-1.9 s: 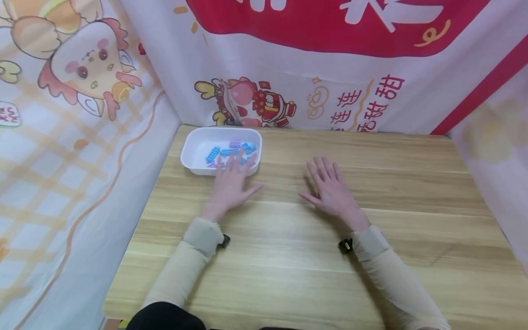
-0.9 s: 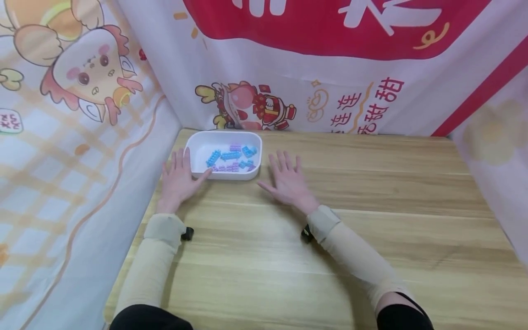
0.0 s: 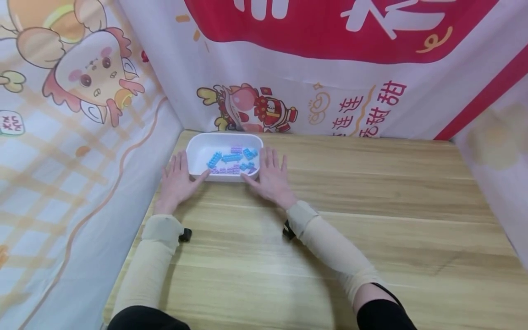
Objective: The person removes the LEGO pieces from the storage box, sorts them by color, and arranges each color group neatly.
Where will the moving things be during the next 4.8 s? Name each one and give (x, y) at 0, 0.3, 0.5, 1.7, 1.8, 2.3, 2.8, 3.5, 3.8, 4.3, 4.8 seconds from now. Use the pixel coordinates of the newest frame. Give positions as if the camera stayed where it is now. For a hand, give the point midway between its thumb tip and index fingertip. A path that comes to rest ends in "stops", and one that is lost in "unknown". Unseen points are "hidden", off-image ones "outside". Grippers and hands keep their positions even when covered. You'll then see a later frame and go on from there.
white plastic storage box: (224, 157) (226, 157) (226, 157) (240, 176) (241, 178) (248, 188) (252, 193) stops
long blue LEGO brick: (214, 160) (214, 160) (214, 160) (214, 160) (214, 160) (214, 160) (214, 160) (214, 160) (214, 160) (235, 196) (240, 194)
left hand: (192, 159) (193, 160) (194, 161) (205, 178) (207, 180) (212, 189) (217, 193) unknown
right hand: (248, 160) (249, 159) (249, 160) (265, 181) (266, 183) (275, 195) unknown

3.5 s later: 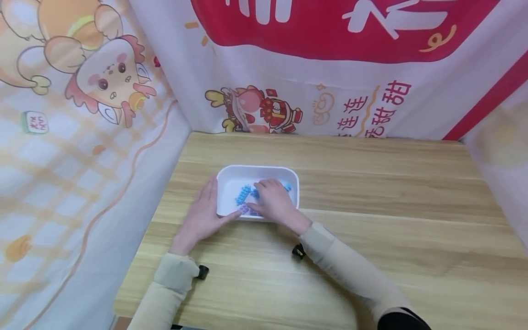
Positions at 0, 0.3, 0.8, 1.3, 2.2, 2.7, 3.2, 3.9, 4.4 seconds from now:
long blue LEGO brick: (243, 195) (243, 195) (241, 192) (247, 191) (251, 194) (260, 192) (270, 188) (304, 181) (324, 182)
right hand: (248, 195) (242, 198) (236, 200) (239, 196) (247, 196) (257, 193) (266, 191) (300, 183) (321, 183)

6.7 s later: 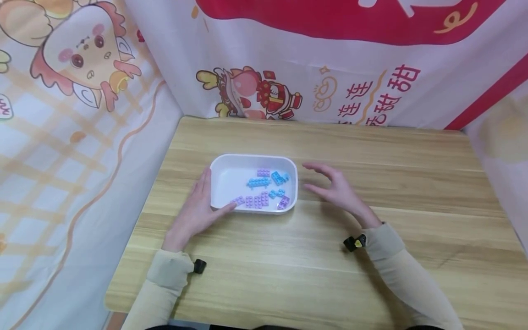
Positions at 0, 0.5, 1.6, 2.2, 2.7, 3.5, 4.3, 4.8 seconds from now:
long blue LEGO brick: (259, 182) (259, 182) (256, 182) (259, 183) (260, 184) (259, 186) (257, 184) (271, 180)
right hand: (300, 176) (277, 183) (259, 186) (257, 183) (257, 185) (254, 189) (253, 187) (267, 184)

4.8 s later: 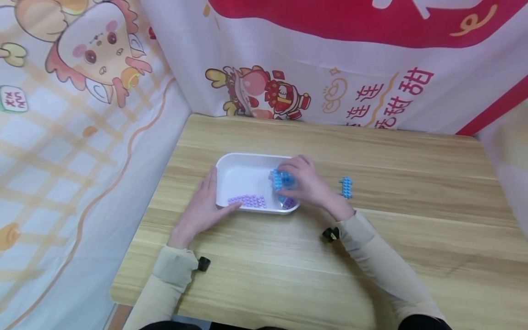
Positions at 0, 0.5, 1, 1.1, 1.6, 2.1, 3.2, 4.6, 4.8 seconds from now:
long blue LEGO brick: (277, 180) (296, 178) (328, 180) (332, 182) (355, 188) (365, 193) hidden (364, 194) (364, 194)
right hand: (273, 183) (291, 180) (322, 183) (327, 184) (349, 190) (360, 194) (332, 170) (277, 179) (276, 181)

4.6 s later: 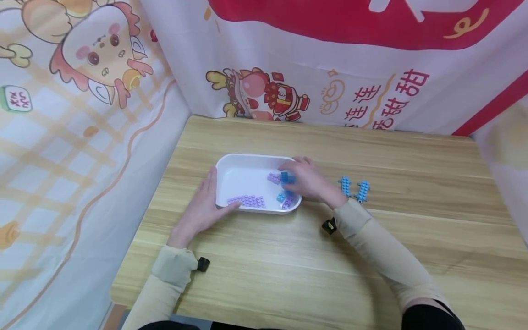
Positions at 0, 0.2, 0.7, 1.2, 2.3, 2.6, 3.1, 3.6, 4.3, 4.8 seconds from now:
short blue LEGO brick: (285, 177) (285, 178) (284, 178) (289, 168) (342, 171) (362, 176) (378, 190) (378, 195) stops
right hand: (276, 179) (276, 181) (274, 178) (282, 169) (337, 171) (357, 177) (374, 190) (373, 195) (365, 183) (328, 186)

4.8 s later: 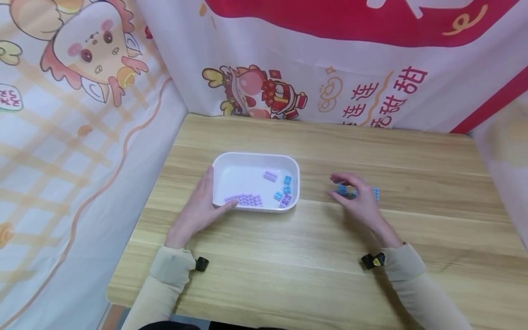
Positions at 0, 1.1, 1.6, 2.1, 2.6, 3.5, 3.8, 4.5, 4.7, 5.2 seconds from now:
tiny blue LEGO brick: (278, 196) (278, 196) (278, 194) (277, 191) (279, 184) (307, 178) (327, 179) (371, 189) (380, 191) (387, 197)
right hand: (326, 185) (278, 186) (272, 194) (270, 193) (273, 185) (301, 178) (322, 179) (364, 189) (373, 191) (380, 196)

